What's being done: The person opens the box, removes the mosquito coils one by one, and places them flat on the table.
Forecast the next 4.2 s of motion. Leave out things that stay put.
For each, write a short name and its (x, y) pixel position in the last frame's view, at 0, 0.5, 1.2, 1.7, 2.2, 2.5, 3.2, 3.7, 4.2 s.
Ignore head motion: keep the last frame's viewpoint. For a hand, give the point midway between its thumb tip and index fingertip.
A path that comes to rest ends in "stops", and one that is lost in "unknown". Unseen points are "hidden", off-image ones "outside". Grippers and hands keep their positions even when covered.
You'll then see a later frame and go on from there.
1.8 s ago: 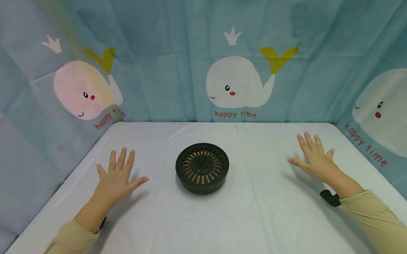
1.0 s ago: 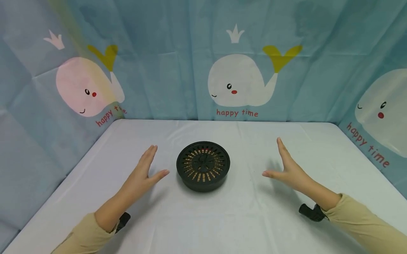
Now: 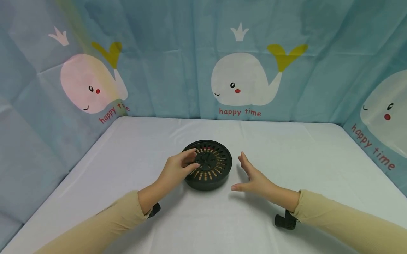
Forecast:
black slotted round lid: (206, 160) (206, 160) (207, 160) (206, 160) (207, 160) (207, 160) (206, 161) (193, 150) (169, 151)
left hand: (193, 158) (199, 155) (201, 153) (201, 153) (201, 153) (201, 152) (200, 150) (182, 139) (157, 140)
right hand: (234, 169) (225, 167) (223, 167) (223, 168) (221, 168) (219, 168) (218, 168) (223, 169) (222, 169)

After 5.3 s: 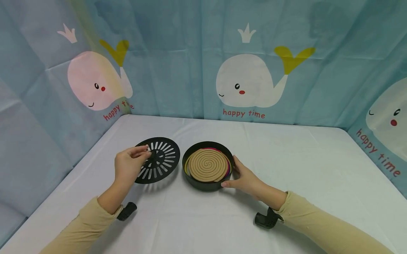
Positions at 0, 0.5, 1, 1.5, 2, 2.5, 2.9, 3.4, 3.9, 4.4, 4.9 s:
left hand: (144, 151) (143, 153) (142, 153) (141, 155) (139, 152) (157, 147) (175, 156) (183, 161) stops

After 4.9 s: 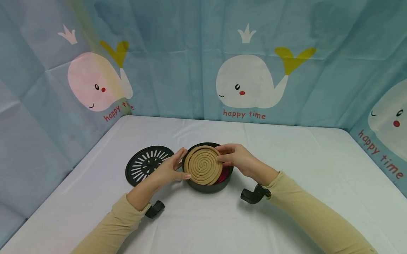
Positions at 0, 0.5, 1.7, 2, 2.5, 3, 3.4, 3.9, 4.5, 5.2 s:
tan mosquito coil: (203, 165) (204, 164) (244, 139) (249, 137) (251, 138) (250, 141) (250, 142) stops
right hand: (212, 155) (214, 155) (256, 134) (261, 134) (263, 135) (261, 139) (263, 141) (269, 144) (273, 145) (264, 143)

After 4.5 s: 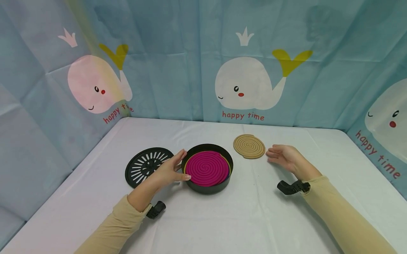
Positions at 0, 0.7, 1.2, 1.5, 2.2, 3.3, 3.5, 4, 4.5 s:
right hand: (272, 146) (263, 144) (246, 145) (236, 149) (223, 154) (219, 153) (219, 151) (215, 151) (209, 157)

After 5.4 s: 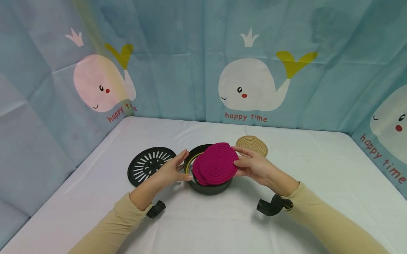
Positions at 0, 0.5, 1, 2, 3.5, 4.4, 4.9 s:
magenta mosquito coil: (219, 163) (232, 162) (241, 160) (269, 151) (292, 148) (290, 147) (287, 149)
right hand: (229, 156) (243, 154) (253, 153) (284, 147) (307, 147) (302, 147) (305, 151)

